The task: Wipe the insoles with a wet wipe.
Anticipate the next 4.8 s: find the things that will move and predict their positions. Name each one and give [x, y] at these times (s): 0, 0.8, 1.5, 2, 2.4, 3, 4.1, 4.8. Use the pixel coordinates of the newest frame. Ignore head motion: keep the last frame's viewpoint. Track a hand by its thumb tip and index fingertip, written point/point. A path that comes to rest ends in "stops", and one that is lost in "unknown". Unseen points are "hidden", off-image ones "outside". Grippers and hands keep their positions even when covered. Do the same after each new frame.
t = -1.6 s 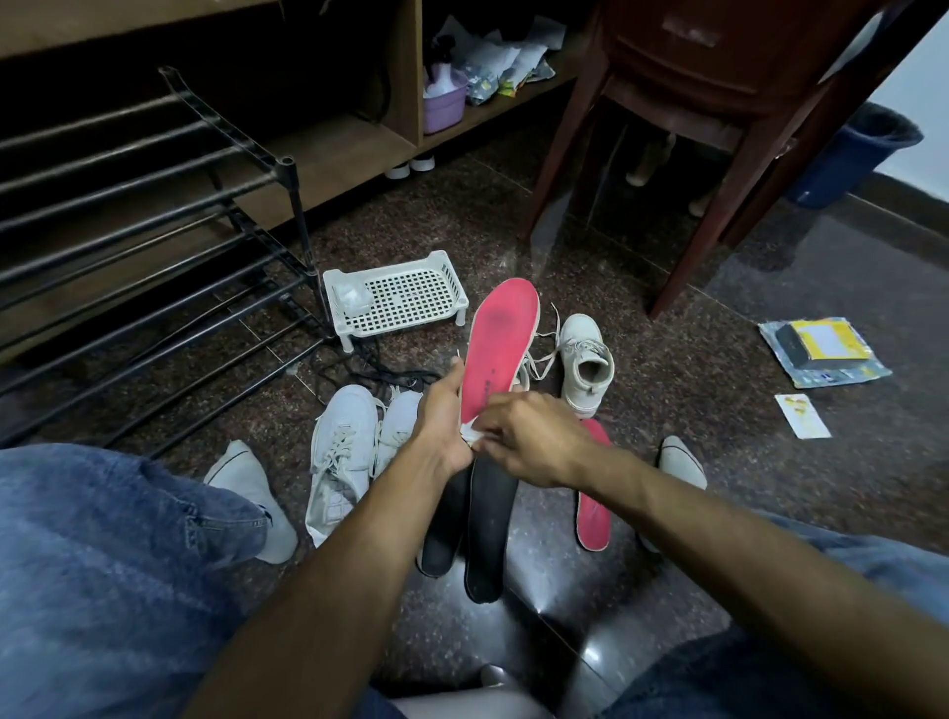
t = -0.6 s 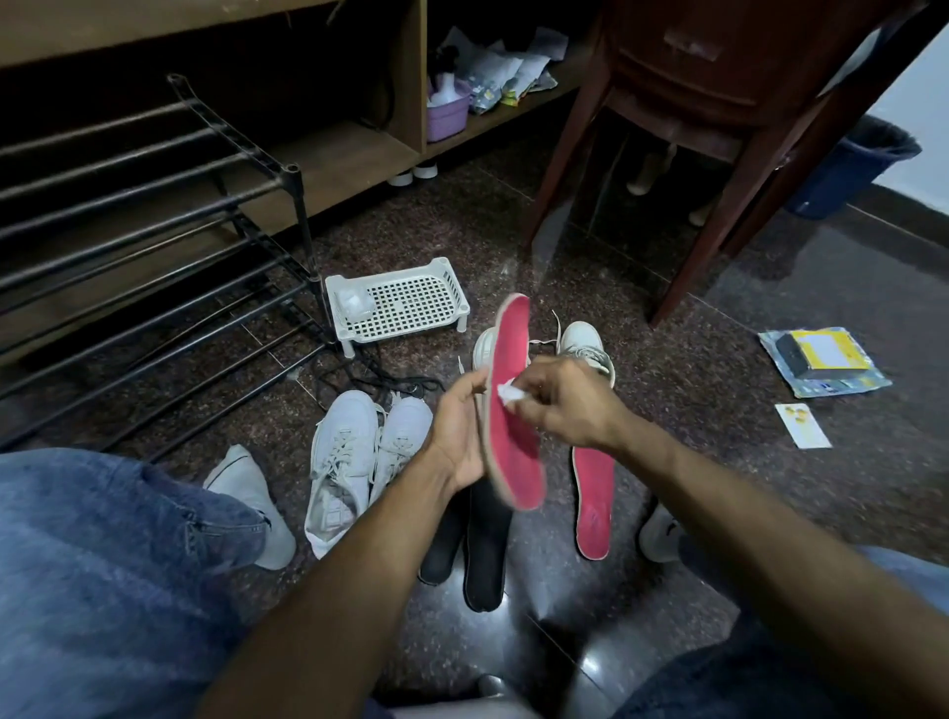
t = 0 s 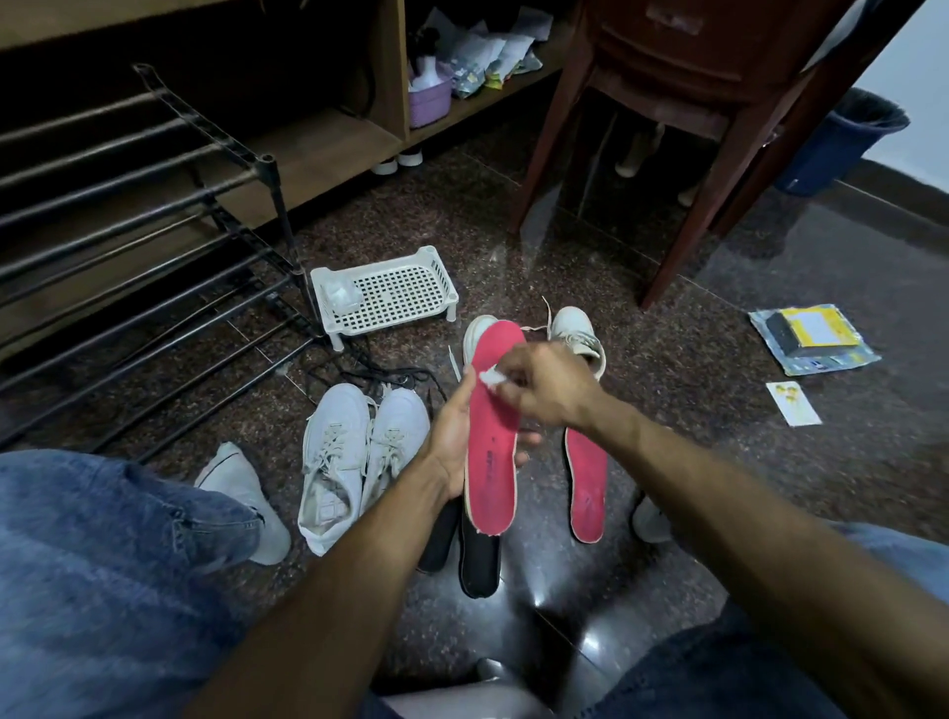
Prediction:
red insole: [492, 430] [531, 462] [537, 492] stops
red insole: [586, 474] [586, 474] [581, 474] [551, 437] [483, 404] [490, 387] [486, 404] [471, 377]
white wet wipe: [492, 378] [594, 482] [590, 477] [572, 440] [502, 411] [491, 401] [498, 403] [465, 453]
left hand: [475, 367]/[527, 394] [521, 467]/[527, 459] [513, 476]/[516, 470] [515, 435]/[531, 456] [475, 405]/[519, 423] [474, 395]/[514, 403] [451, 398]/[509, 410] [452, 387]/[503, 397]
right hand: [490, 379]/[505, 387] [587, 481]/[593, 491] [587, 468]/[589, 480] [570, 434]/[579, 435] [504, 404]/[507, 405] [486, 402]/[492, 408] [498, 395]/[500, 386] [480, 463]/[477, 461]

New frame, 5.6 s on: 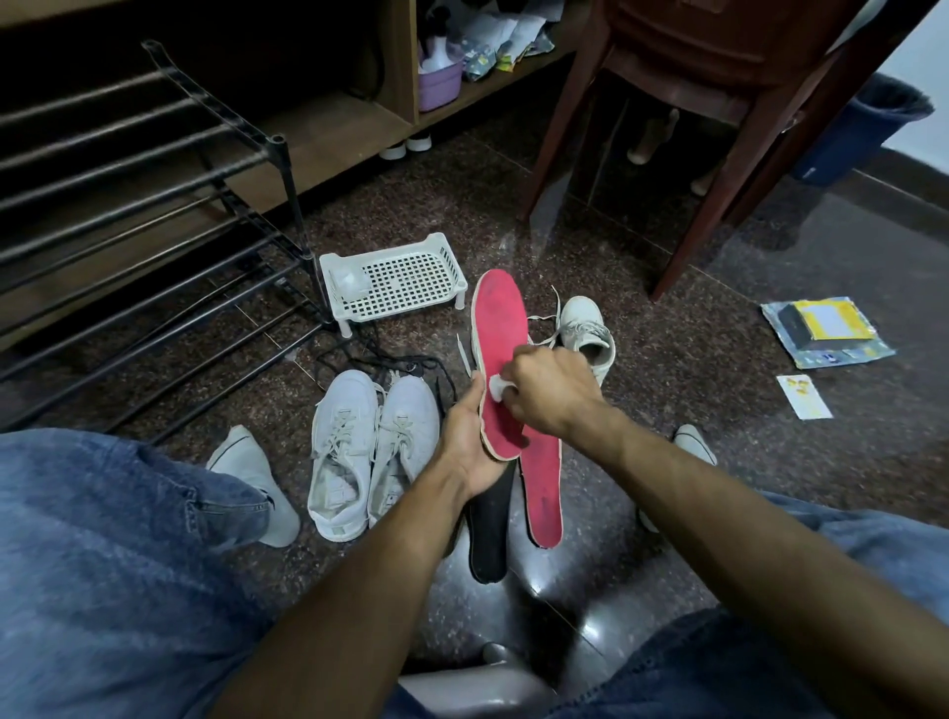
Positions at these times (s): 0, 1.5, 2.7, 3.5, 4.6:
red insole: [500, 360] [521, 442] [512, 462] [509, 461] [513, 474]
white wet wipe: [500, 387] [493, 392] [517, 377] [510, 436] hidden
left hand: [486, 379]/[525, 380] [492, 356]/[541, 374] [507, 377]/[552, 409] [509, 386]/[535, 409] [523, 398]/[552, 429]
right hand: [510, 388]/[514, 377] [497, 398]/[494, 393] [519, 376]/[520, 373] [522, 448]/[514, 445] [528, 415]/[529, 415]

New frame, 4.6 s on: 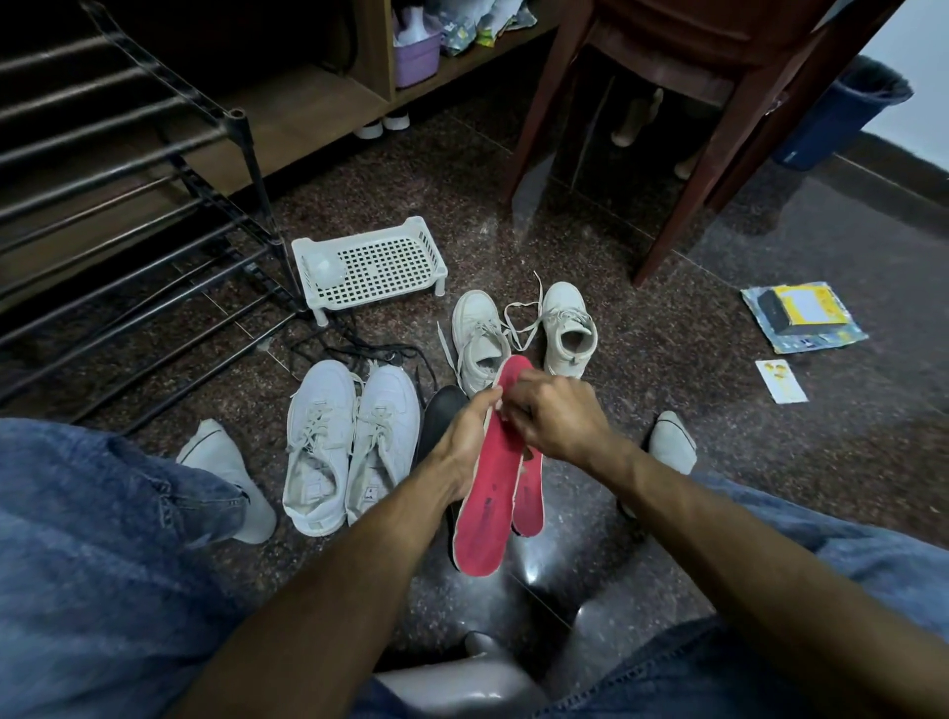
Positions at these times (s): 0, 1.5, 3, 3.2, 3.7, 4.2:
red insole: [492, 467] [479, 388] [529, 448] [542, 444] [565, 445] [558, 444]
white wet wipe: hidden [501, 476] [544, 480] [562, 472] [576, 465] [492, 424]
left hand: [502, 389]/[532, 421] [477, 383]/[511, 401] [523, 463]/[527, 456] [526, 464]/[522, 453] [459, 438]/[469, 435] [394, 415]/[404, 408]
right hand: [508, 407]/[509, 407] [509, 484]/[507, 480] [542, 479]/[543, 479] [560, 470]/[559, 471] [571, 455]/[581, 466] [492, 421]/[501, 425]

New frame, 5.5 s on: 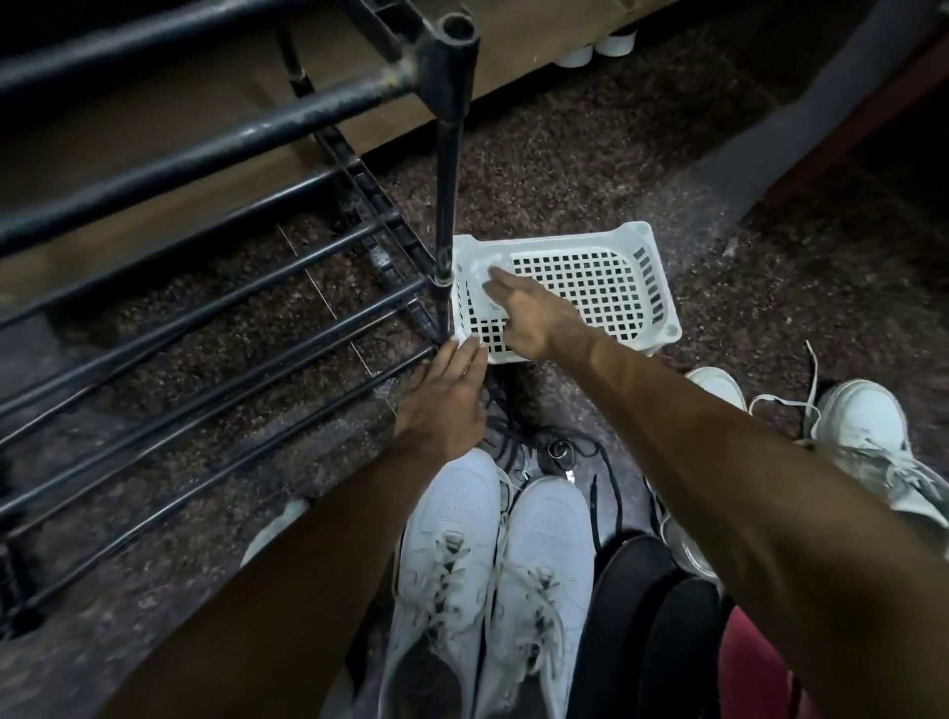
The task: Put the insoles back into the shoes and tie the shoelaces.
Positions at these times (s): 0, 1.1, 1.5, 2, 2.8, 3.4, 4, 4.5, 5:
white low-top sneaker: [442, 586] [443, 589] [443, 563] [429, 548] [439, 553] [425, 529] [423, 518] stops
black insole: [611, 630] [611, 630] [611, 630] [611, 630] [611, 630] [611, 630] [611, 630] [611, 630] [616, 657]
black insole: [681, 652] [681, 652] [681, 652] [681, 652] [681, 652] [681, 652] [669, 686] [669, 682] [693, 679]
left hand: [478, 397]/[480, 337] [422, 671]/[406, 651] [383, 648]/[393, 619] [391, 619]/[374, 564] [373, 631]/[374, 579] [380, 600]/[371, 591] [394, 631]/[380, 592] [399, 628]/[385, 608] [395, 629]/[383, 621]
right hand: [514, 327]/[487, 282] [441, 690]/[477, 655] [478, 661]/[474, 666] [482, 623]/[476, 581] [454, 621]/[465, 604] [461, 585]/[457, 576] outside outside outside

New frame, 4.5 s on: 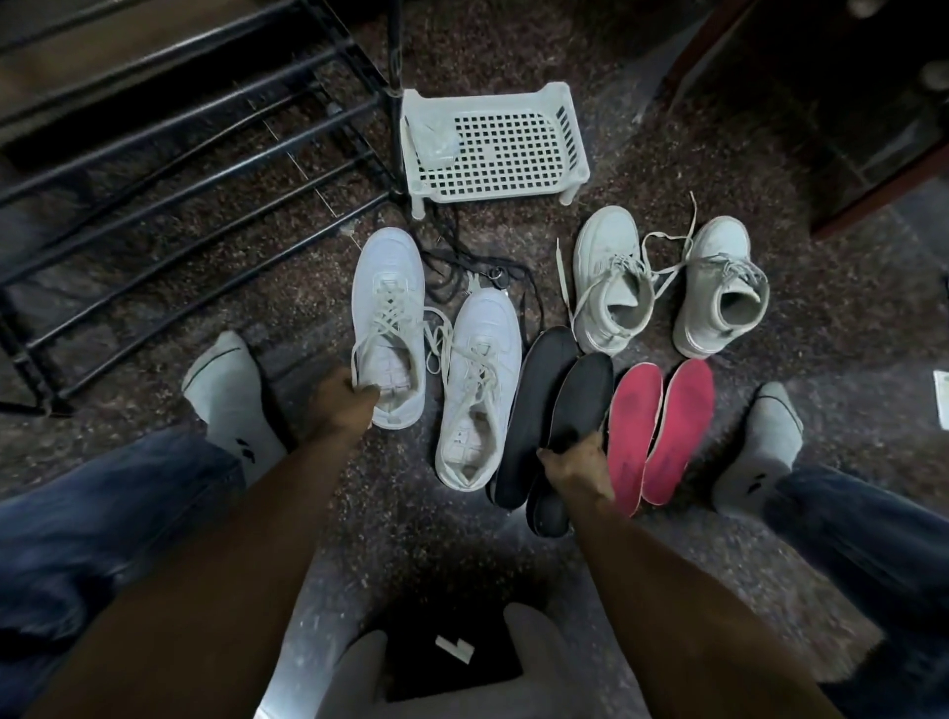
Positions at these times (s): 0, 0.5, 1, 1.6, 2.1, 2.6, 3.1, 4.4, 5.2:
white low-top sneaker: [389, 326] [389, 327] [391, 330] [391, 333] [391, 324] [391, 322] [391, 361] [364, 361] [366, 371]
black insole: [529, 415] [538, 406] [538, 410] [484, 372] [455, 320] [468, 315] [468, 371] [388, 434] [390, 441]
left hand: [376, 390]/[363, 384] [373, 388]/[363, 388] [375, 391]/[366, 390] [364, 374]/[360, 362] [393, 357]/[390, 328] [381, 335]/[377, 335] [381, 349]/[374, 355] [369, 368]/[356, 362] [372, 363]/[354, 359]
right hand: [539, 450]/[581, 445] [512, 449]/[545, 448] [546, 452]/[547, 450] [521, 403]/[509, 384] [443, 376]/[490, 350] [459, 369]/[493, 351] [476, 400]/[496, 379] [409, 460]/[434, 443] [409, 438]/[433, 445]

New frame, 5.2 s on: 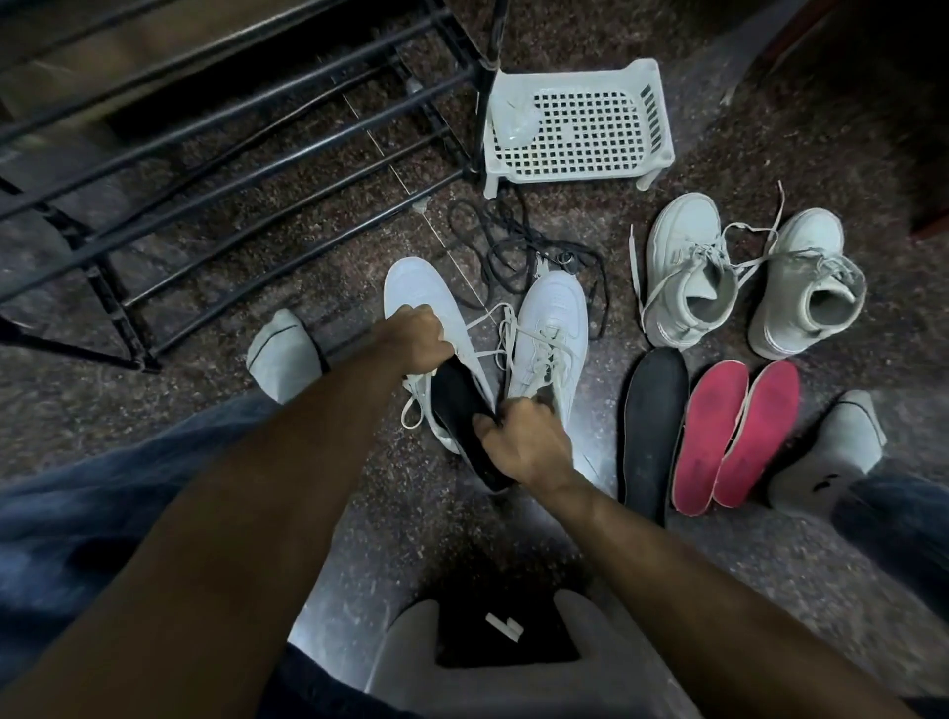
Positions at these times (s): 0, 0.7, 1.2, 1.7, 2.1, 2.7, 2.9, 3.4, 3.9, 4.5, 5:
white low-top sneaker: [546, 360] [546, 360] [546, 360] [546, 360] [546, 360] [546, 360] [546, 360] [581, 376] [626, 328] [627, 382] [678, 306]
black insole: [466, 418] [459, 405] [459, 399] [462, 403] [460, 401] [463, 400] [468, 379] stops
left hand: [445, 340]/[426, 336] [447, 358]/[427, 367] [449, 356]/[428, 361] [447, 359]/[423, 359] [451, 358]/[431, 356] [447, 356]/[430, 366] [435, 340]/[424, 348] [546, 392]/[527, 382] [561, 386]/[541, 366] [550, 403]/[546, 394] [582, 375]/[573, 374]
right hand: [481, 417]/[501, 426] [473, 408]/[480, 428] [474, 407]/[479, 405] [491, 442]/[496, 438] [474, 454]/[481, 431] [467, 455]/[460, 436] [509, 427]/[495, 414] [549, 407]/[571, 405] [618, 393]/[615, 383] [580, 415]/[591, 407] [651, 382]/[646, 373]

